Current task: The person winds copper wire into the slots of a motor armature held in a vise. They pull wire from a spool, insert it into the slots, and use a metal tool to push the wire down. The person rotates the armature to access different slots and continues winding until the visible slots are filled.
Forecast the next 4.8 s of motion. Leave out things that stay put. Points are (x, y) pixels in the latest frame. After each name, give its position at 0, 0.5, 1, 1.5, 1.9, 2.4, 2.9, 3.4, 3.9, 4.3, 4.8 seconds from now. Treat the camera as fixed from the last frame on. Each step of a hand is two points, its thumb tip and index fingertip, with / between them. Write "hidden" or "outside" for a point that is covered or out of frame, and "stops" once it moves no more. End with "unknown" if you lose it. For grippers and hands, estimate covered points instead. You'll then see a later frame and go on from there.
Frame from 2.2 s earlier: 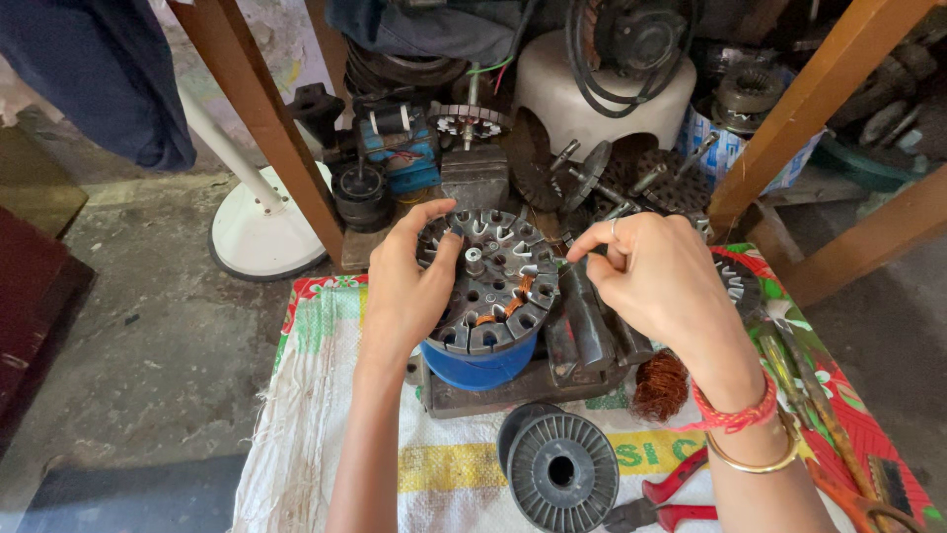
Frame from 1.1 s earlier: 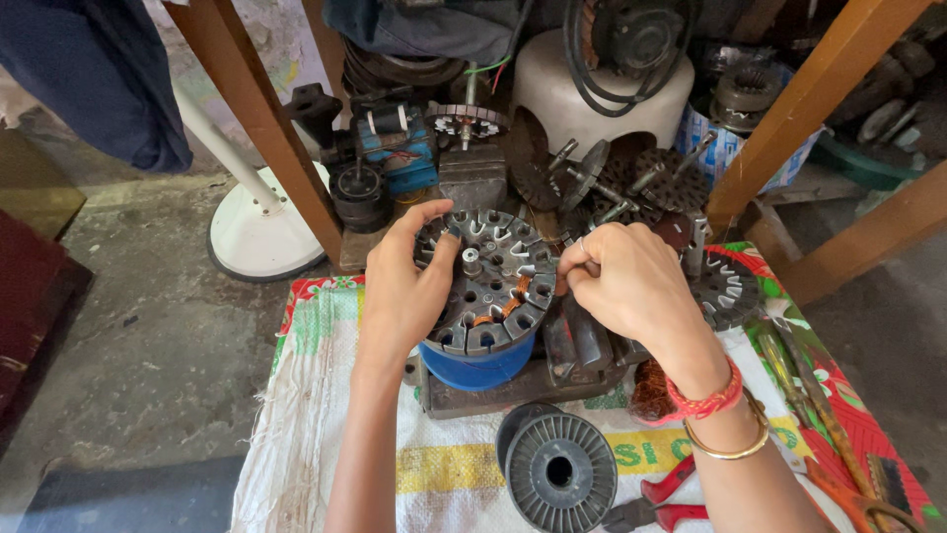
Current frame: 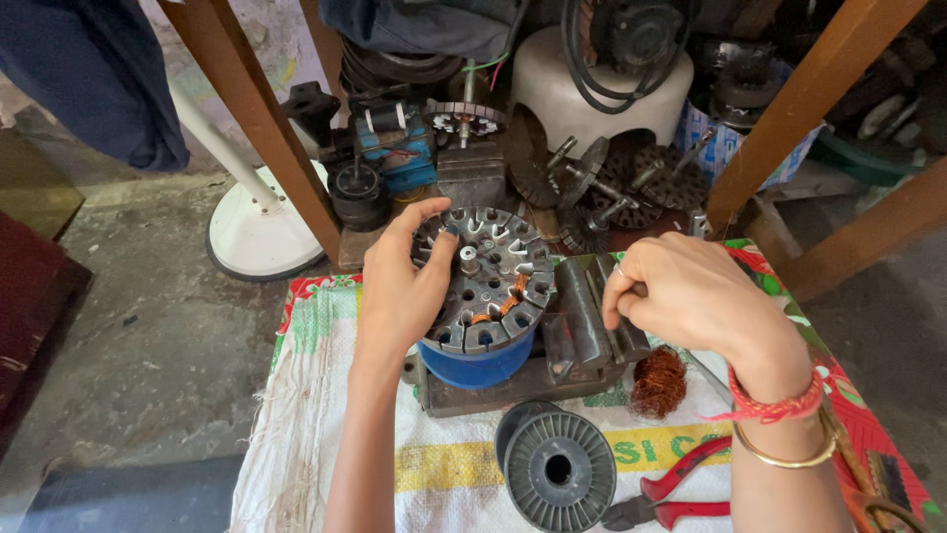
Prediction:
slotted metal motor armature: (481, 277) (479, 277) (480, 277) (479, 278) (483, 277) (482, 277) (482, 277) (485, 275) (509, 264) (524, 257) (526, 255)
thin copper wire strand: (601, 314) (564, 289) (552, 309) (561, 269) (562, 264) (564, 261) (575, 252) (598, 307) (569, 281) (586, 282) (593, 291)
left hand: (446, 238)/(441, 204) (442, 237)/(438, 205) (444, 239)/(440, 207) (444, 236)/(440, 201) (446, 235)/(442, 200) (445, 238)/(440, 204) (447, 233)/(442, 198) (450, 233)/(442, 197) (468, 223)/(460, 191) (482, 217)/(469, 185) (484, 219)/(469, 185)
right hand: (630, 308)/(608, 318) (584, 320)/(576, 283) (579, 309)/(556, 295) (593, 269)/(568, 263) (592, 264)/(566, 260) (577, 263)/(599, 263) (596, 249)/(593, 245) (627, 315)/(611, 304) (588, 287)/(585, 265) (609, 290)/(609, 287) (615, 298)/(607, 298)

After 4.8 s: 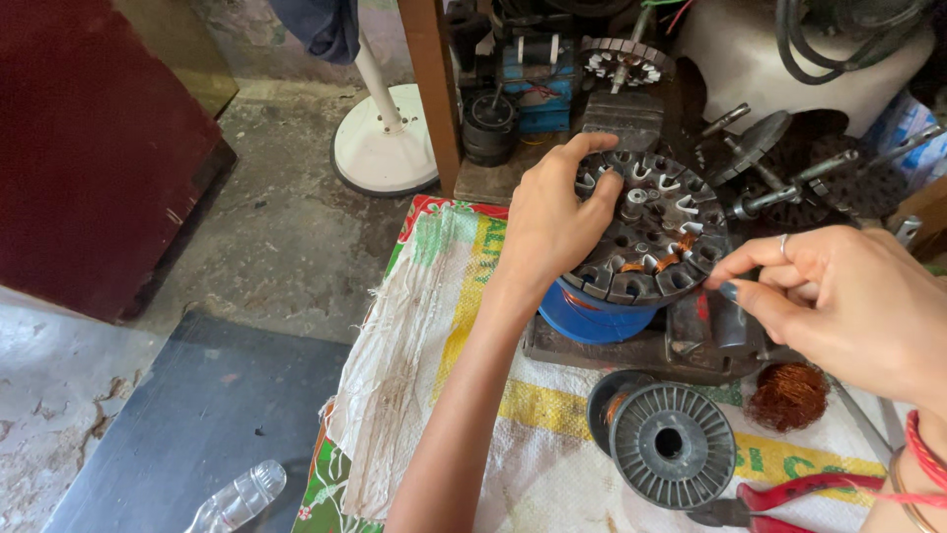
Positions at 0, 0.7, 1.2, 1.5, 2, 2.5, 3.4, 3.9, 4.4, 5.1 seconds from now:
slotted metal motor armature: (647, 225) (653, 222) (649, 223) (646, 225) (645, 225) (627, 230) (603, 234) stops
thin copper wire strand: (709, 281) (740, 244) (759, 235) (747, 293) (727, 314) (736, 265) (684, 268) (677, 283) (715, 238) (721, 244)
left hand: (614, 176)/(606, 138) (617, 174)/(611, 138) (617, 173)/(611, 137) (614, 175)/(609, 135) (612, 176)/(607, 137) (593, 180)/(593, 146) (577, 180)/(580, 143) stops
right hand: (733, 294)/(722, 293) (783, 252)/(745, 245) (811, 233)/(777, 231) (780, 306)/(762, 301) (779, 321)/(741, 332) (769, 292)/(750, 236) (686, 297)/(692, 255) (701, 295)/(693, 275) (749, 246)/(740, 222) (762, 256)/(748, 236)

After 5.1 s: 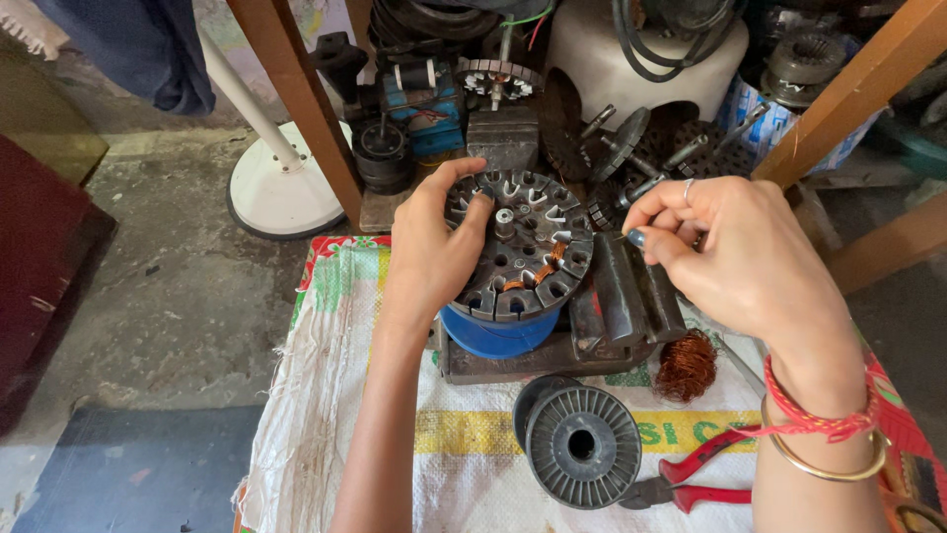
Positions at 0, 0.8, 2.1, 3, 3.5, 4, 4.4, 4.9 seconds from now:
thin copper wire strand: (617, 235) (641, 218) (589, 283) (610, 224) (637, 202) (592, 221) (567, 259) (587, 280)
right hand: (652, 240)/(638, 223) (690, 210)/(680, 192) (605, 294)/(597, 278) (641, 223)/(639, 205) (700, 162)/(693, 160) (624, 210)/(576, 175) (582, 273)/(570, 251) (602, 294)/(594, 279)

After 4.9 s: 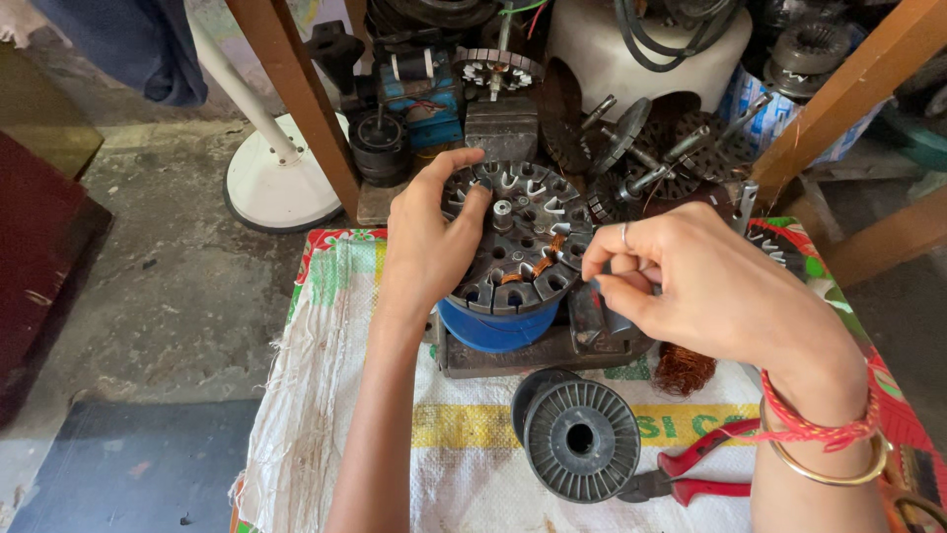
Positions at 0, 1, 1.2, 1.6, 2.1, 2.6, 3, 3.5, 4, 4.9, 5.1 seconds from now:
thin copper wire strand: (586, 274) (602, 223) (608, 224) (608, 228) (609, 235) (622, 204) (613, 198) (577, 211) (557, 245) (590, 287) (588, 273)
right hand: (601, 288)/(593, 273) (641, 227)/(615, 214) (651, 223)/(621, 212) (641, 235)/(621, 227) (637, 233)/(653, 244) (678, 182)/(661, 178) (665, 192)/(626, 147) (595, 211)/(553, 169) (573, 249)/(544, 223) (604, 301)/(595, 278) (611, 284)/(597, 263)

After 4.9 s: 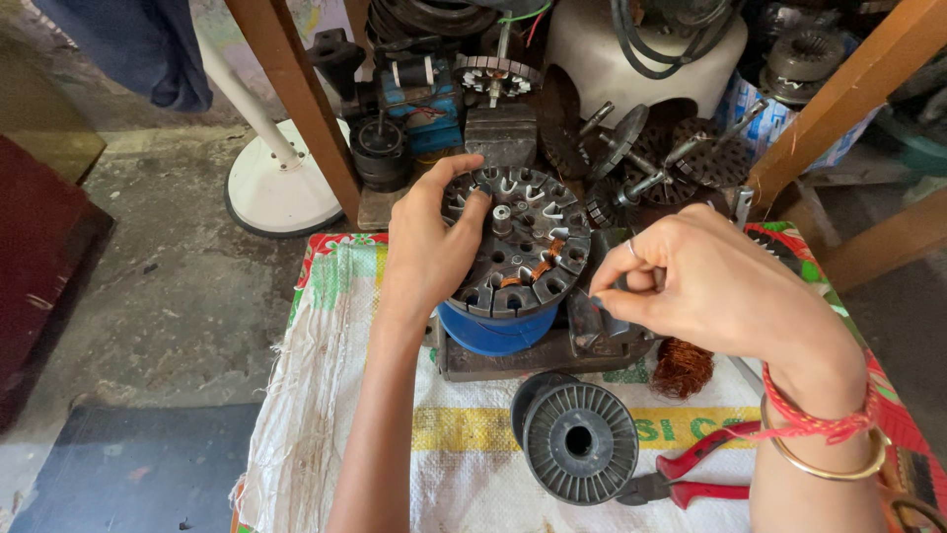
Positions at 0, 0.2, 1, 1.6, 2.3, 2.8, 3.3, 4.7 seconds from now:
slotted metal motor armature: (512, 240) (511, 241) (511, 240) (511, 240) (503, 239) (502, 240) (499, 228) (498, 213)
thin copper wire strand: (589, 290) (588, 277) (612, 212) (623, 205) (564, 254) (562, 271) (561, 261) (599, 206)
right hand: (604, 305)/(595, 281) (610, 288)/(596, 267) (654, 207)/(650, 217) (674, 200)/(654, 178) (582, 264)/(567, 244) (580, 280)/(564, 261) (581, 273)/(570, 263) (626, 208)/(618, 195)

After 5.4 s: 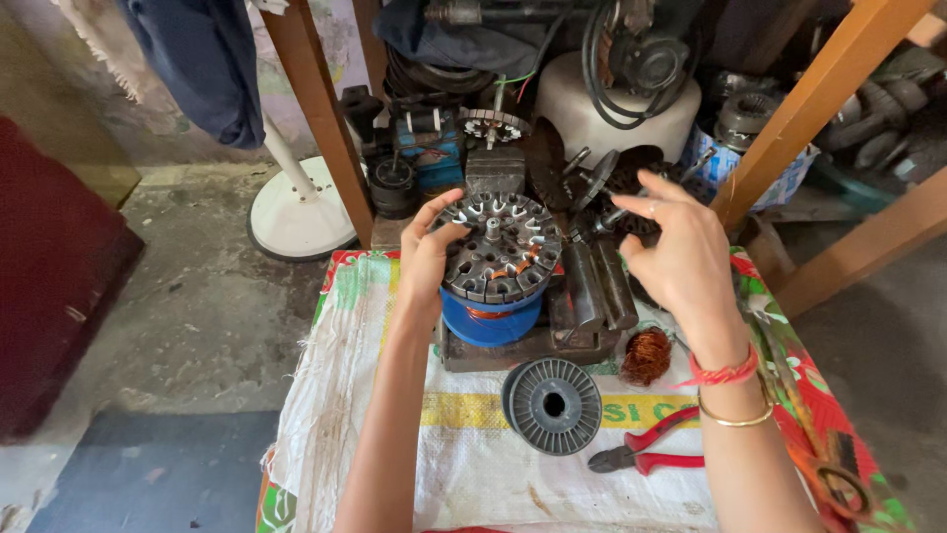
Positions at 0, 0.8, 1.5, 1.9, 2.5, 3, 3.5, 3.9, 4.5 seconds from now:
thin copper wire strand: (595, 232) (541, 260) (551, 283) (547, 275) (565, 269) (565, 250) (581, 258) (566, 293) (570, 249)
left hand: (463, 227)/(463, 190) (408, 242)/(446, 227) (414, 239)/(448, 224) (415, 243)/(448, 229) stops
right hand: (633, 236)/(615, 200) (556, 265)/(546, 254) (569, 292)/(557, 297) (575, 287)/(545, 283) (584, 266)/(569, 273) (590, 243)/(581, 252) (617, 257)/(613, 272) (599, 314)/(580, 323) (598, 254)/(561, 209)

